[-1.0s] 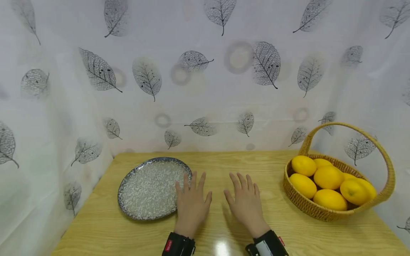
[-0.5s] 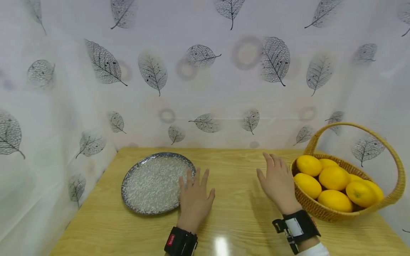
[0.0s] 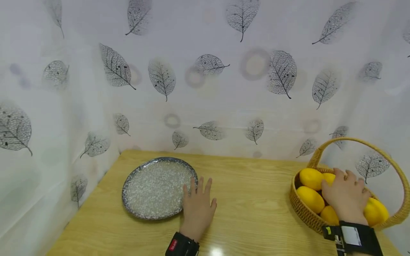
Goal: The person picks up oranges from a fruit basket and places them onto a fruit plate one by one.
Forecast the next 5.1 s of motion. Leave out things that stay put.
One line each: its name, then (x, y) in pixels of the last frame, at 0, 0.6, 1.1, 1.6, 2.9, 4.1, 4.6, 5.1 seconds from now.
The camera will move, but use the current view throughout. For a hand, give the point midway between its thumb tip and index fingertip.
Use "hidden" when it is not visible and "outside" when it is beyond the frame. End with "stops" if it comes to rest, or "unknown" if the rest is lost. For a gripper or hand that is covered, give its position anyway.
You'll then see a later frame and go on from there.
speckled grey plate: (160, 188) (160, 188) (160, 188) (160, 189) (197, 203) (228, 215) stops
yellow-orange citrus fruit: (368, 211) (368, 206) (367, 206) (366, 204) (366, 204) (366, 204) (370, 197) (284, 162)
left hand: (213, 189) (213, 190) (169, 173) (130, 177) (166, 187) (190, 195) (190, 197) (191, 199)
right hand: (331, 175) (358, 202) (356, 203) (356, 201) (355, 201) (354, 202) (351, 191) (277, 161)

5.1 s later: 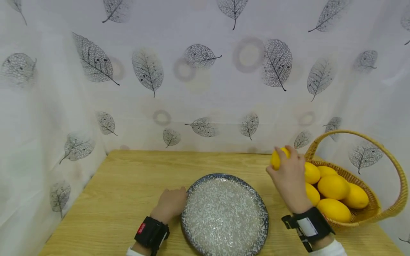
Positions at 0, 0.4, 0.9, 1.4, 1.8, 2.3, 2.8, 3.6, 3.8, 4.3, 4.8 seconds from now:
yellow-orange citrus fruit: (281, 159) (225, 171) (211, 179) (210, 180) (209, 182) (206, 182) stops
right hand: (274, 158) (217, 172) (203, 181) (202, 182) (201, 184) (199, 184) (197, 184) (207, 174) (230, 163) (305, 165) (323, 181)

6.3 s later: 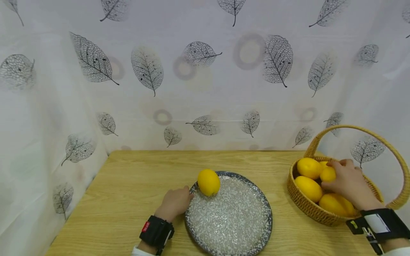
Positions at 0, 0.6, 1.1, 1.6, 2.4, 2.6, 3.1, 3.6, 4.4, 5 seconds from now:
yellow-orange citrus fruit: (332, 175) (304, 162) (263, 162) (233, 177) (227, 183) stops
right hand: (327, 174) (298, 160) (257, 163) (227, 178) (222, 184) (223, 184) (224, 184) (225, 183) (225, 183) (227, 180)

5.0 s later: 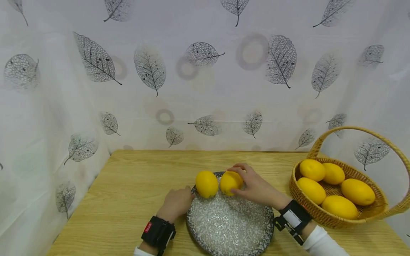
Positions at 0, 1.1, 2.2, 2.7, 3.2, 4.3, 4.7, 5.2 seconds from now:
yellow-orange citrus fruit: (313, 170) (313, 170) (311, 169) (311, 168) (312, 167) (292, 172) (271, 183) (254, 192)
right hand: (229, 181) (292, 151) (305, 166) (304, 166) (304, 166) (285, 170) (266, 183) (250, 193)

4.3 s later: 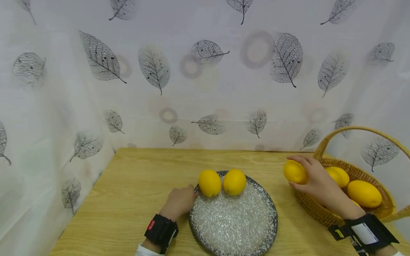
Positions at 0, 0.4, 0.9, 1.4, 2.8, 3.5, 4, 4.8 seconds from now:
yellow-orange citrus fruit: (297, 172) (276, 183) (258, 192) (255, 192) (254, 188) (254, 186) stops
right hand: (289, 171) (270, 183) (254, 193) (252, 194) (251, 190) (250, 189) (251, 189) (255, 182)

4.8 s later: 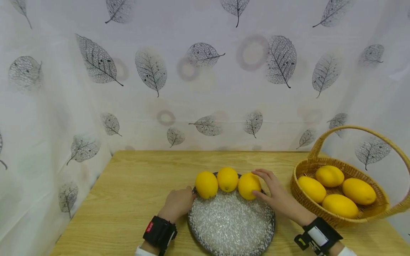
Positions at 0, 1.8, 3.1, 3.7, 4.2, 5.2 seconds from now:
yellow-orange citrus fruit: (330, 176) hidden (259, 180) (213, 204) (205, 213) (204, 215)

